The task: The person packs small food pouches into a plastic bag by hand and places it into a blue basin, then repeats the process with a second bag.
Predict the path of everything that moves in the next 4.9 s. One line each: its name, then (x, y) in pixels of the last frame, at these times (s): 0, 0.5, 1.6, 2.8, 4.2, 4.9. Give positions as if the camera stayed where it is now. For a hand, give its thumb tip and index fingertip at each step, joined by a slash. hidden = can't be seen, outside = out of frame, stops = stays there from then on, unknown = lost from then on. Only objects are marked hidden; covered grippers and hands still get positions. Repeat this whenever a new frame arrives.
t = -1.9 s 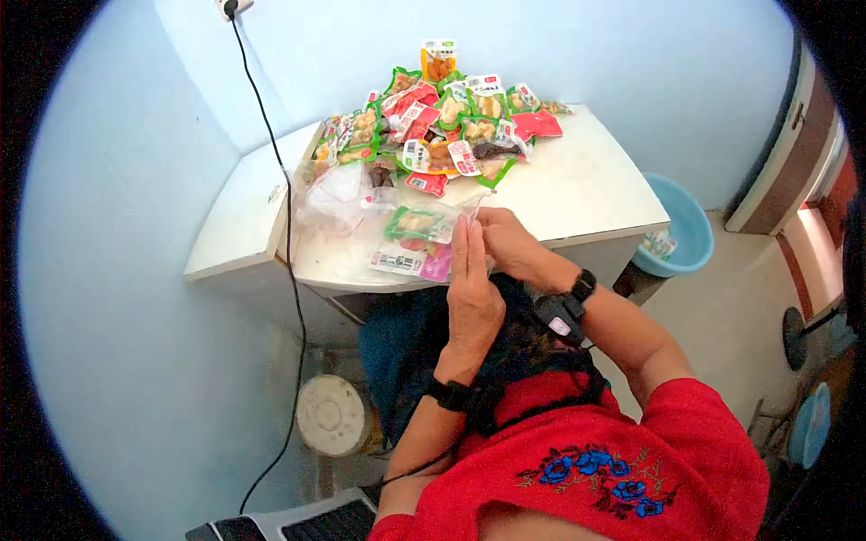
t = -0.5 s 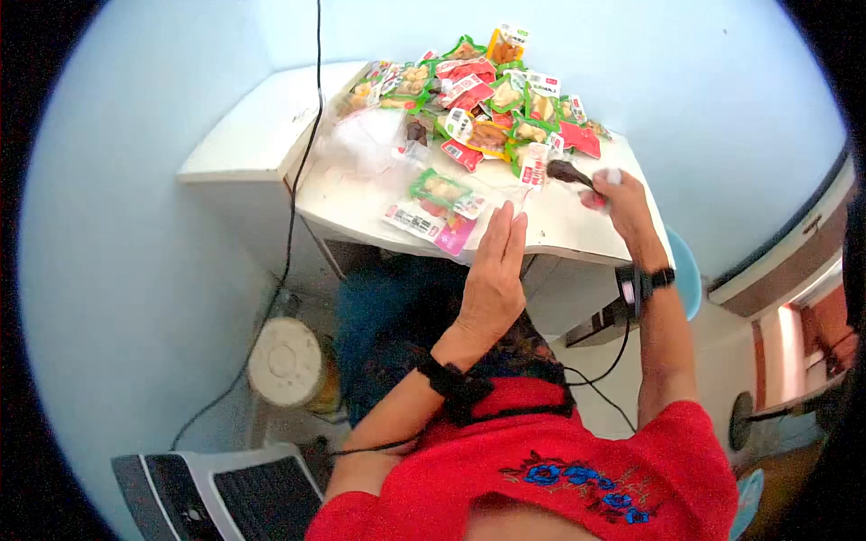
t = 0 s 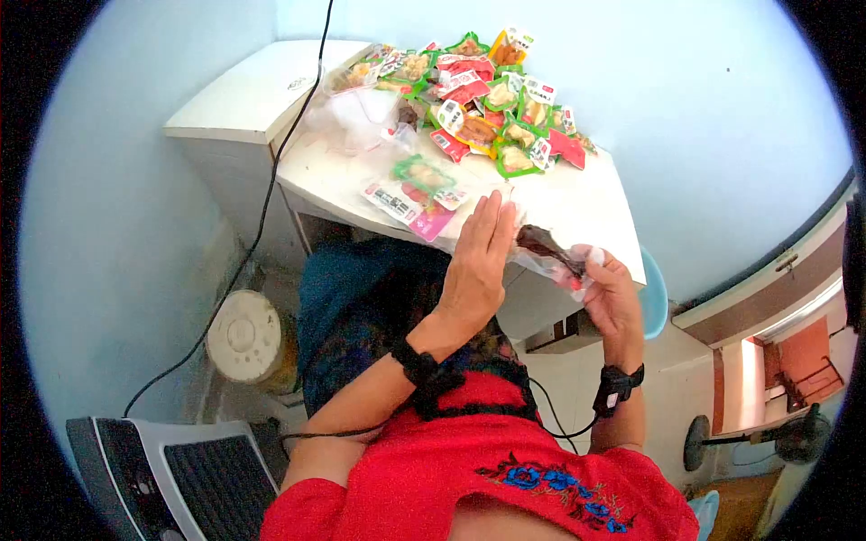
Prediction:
clear zip bag: (430, 197) (430, 196) (422, 194) (417, 189) (448, 195) (437, 193)
clear pouch of dark meat: (548, 252) (429, 196) (400, 192) (403, 181) (462, 198) (430, 189)
yellow-edged food pouch: (470, 127) (470, 127) (470, 127) hidden (562, 225) (493, 220)
left hand: (492, 255)/(507, 205) (490, 256)/(510, 207) (480, 255)/(500, 205) (460, 260)/(487, 210) (474, 253)/(507, 200) (489, 254)/(512, 206)
right hand: (590, 259)/(576, 248) (501, 213)/(483, 204) (537, 187)/(529, 181) (469, 124)/(473, 128) (584, 228)/(578, 222) (534, 232)/(514, 218)

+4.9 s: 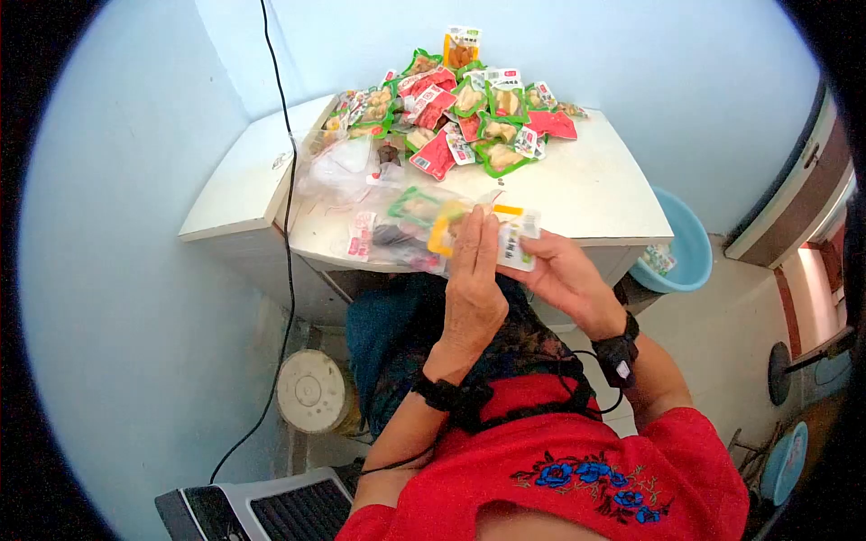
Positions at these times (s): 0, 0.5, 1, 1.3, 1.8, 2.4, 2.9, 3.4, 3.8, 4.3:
clear zip bag: (417, 227) (423, 222) (431, 225) (433, 225) (442, 223) (450, 206) (502, 307) (507, 299) (506, 319) (516, 318)
clear pouch of dark meat: (388, 238) (394, 237) (402, 235) (404, 235) (402, 234) (444, 249) (475, 342) hidden hidden hidden
yellow-edged food pouch: (480, 233) (425, 200) (433, 206) (438, 208) (442, 205) (522, 227) (563, 327) (548, 329) stops
left hand: (487, 266)/(490, 215) (477, 284)/(488, 220) (498, 302)/(489, 243) (473, 290)/(477, 255) (461, 275)/(464, 246) (339, 175)/(373, 168) (377, 261)/(409, 259) (427, 302)/(445, 303) (429, 312)/(436, 311) (489, 302)/(488, 272)
right hand: (524, 231)/(503, 222) (459, 207)/(434, 198) (463, 241)/(451, 228) (487, 225)/(475, 226) (523, 225)/(510, 191) (538, 144)/(537, 142) (585, 219)/(577, 239) (584, 256)/(578, 274) (568, 266)/(561, 280) (564, 280)/(557, 291)

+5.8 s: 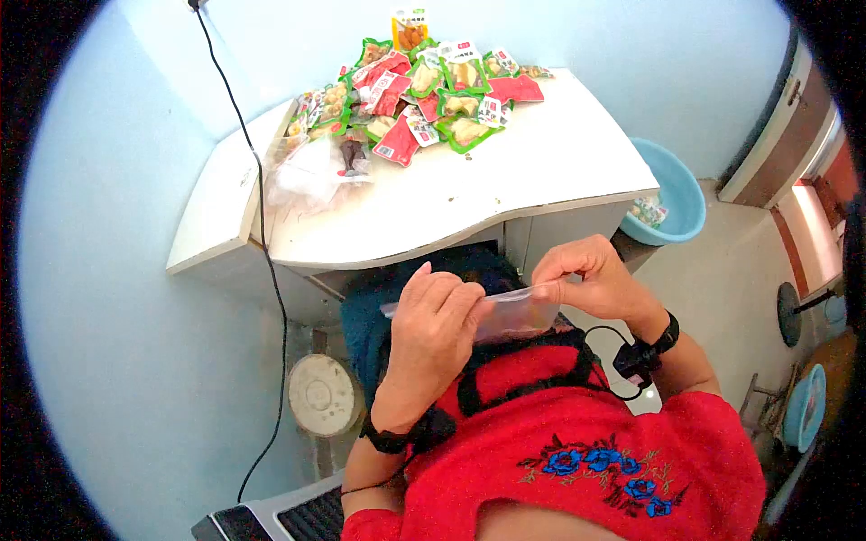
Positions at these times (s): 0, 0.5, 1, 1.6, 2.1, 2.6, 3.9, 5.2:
clear zip bag: (503, 314) (500, 303) (496, 338) (491, 348) (554, 277) (705, 188) (660, 180) hidden
left hand: (488, 310)/(476, 295) (472, 281)/(466, 281) (490, 313)/(491, 319) (482, 321)/(483, 318) (484, 292)/(490, 304) (485, 177)/(479, 195) (487, 186)/(482, 190) (494, 182)/(482, 188)
right hand: (537, 295)/(542, 294) (525, 344)/(514, 334) (543, 351)/(533, 336) (533, 338)/(501, 318) (600, 283)/(586, 274) (721, 201)/(716, 197) (656, 201)/(661, 192) (681, 138)/(680, 141)

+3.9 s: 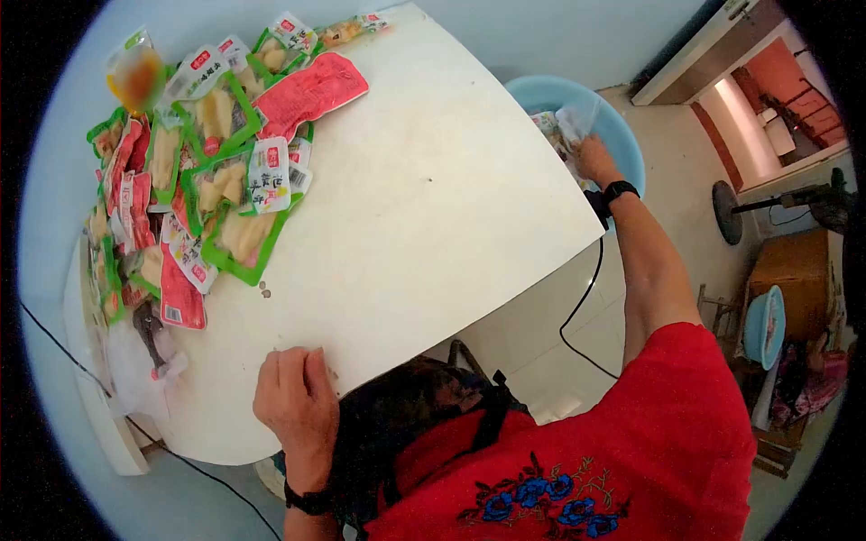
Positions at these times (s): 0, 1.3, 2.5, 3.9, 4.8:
clear zip bag: hidden hidden (117, 386) (123, 452) (266, 514)
left hand: (309, 351)/(305, 360) (313, 366)/(301, 379) (171, 399)/(133, 392) (131, 492)/(143, 439) (203, 517)/(205, 495)
right hand: (574, 159)/(579, 144) (626, 101)/(618, 96) (108, 359)/(97, 351) (206, 471)/(187, 465) (265, 503)/(249, 494)

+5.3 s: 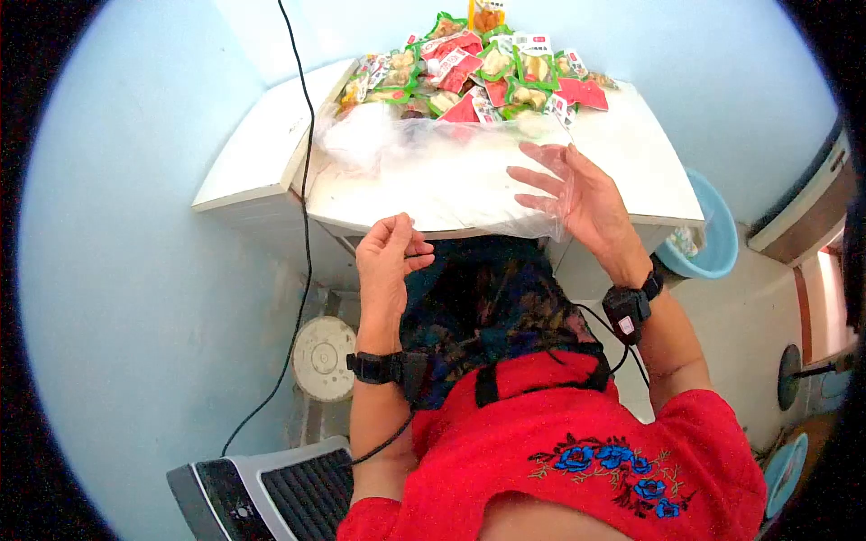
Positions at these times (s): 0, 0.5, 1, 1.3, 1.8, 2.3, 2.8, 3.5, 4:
clear zip bag: (474, 179) (452, 177) (421, 205) (416, 199) (418, 178) (443, 137) (473, 137) (458, 133) (454, 132)
small green-edged food pouch: (534, 99) (534, 99) (534, 99) (534, 99) (534, 99) (527, 101) (541, 89) (539, 129) (468, 148)
left hand: (399, 212)/(414, 222) (371, 217)/(374, 225) (501, 228)/(481, 197) (492, 228)/(490, 203) (478, 184)/(477, 167) (506, 156)/(512, 123) (521, 166)/(528, 138) (510, 158)/(509, 121) (538, 171)/(535, 127)
right hand: (571, 144)/(542, 149) (546, 142)/(517, 144) (503, 155)/(457, 175) (496, 150)/(451, 174) (528, 97)/(530, 109) (546, 110)/(562, 106) (558, 84)/(566, 85) (541, 115)/(533, 116) (510, 149)/(493, 127)

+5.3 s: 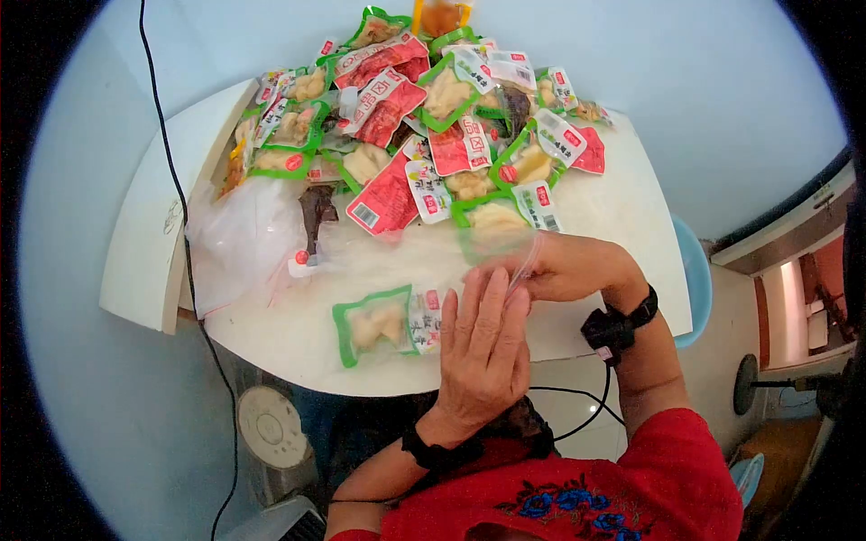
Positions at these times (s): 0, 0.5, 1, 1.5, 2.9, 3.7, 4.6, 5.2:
clear zip bag: (413, 291) (404, 297) (399, 298) (386, 302) (388, 319) (402, 323) (404, 325) (410, 327)
small green-edged food pouch: (386, 325) (363, 331) stops
small green-edged food pouch: (456, 188) (456, 188) (456, 188) (429, 197) (514, 317) (381, 284) (392, 294) (392, 294)
large green-edged food pouch: (503, 219) (503, 219) (503, 219) (503, 219) (503, 219) (503, 219) (505, 230) (583, 228)
left hand: (510, 331)/(518, 289) (490, 333)/(511, 296) (488, 336)/(511, 307) (485, 343)/(503, 318) (495, 361)/(503, 318) (493, 366)/(508, 325) (490, 370)/(504, 321) (484, 369)/(506, 318)
right hand: (505, 298)/(470, 281) (474, 323)/(448, 315) (532, 244)/(516, 249) (440, 209)/(416, 216) (554, 312)/(534, 290) (435, 295)/(419, 282) (539, 230)/(566, 220) (623, 213)/(618, 205)

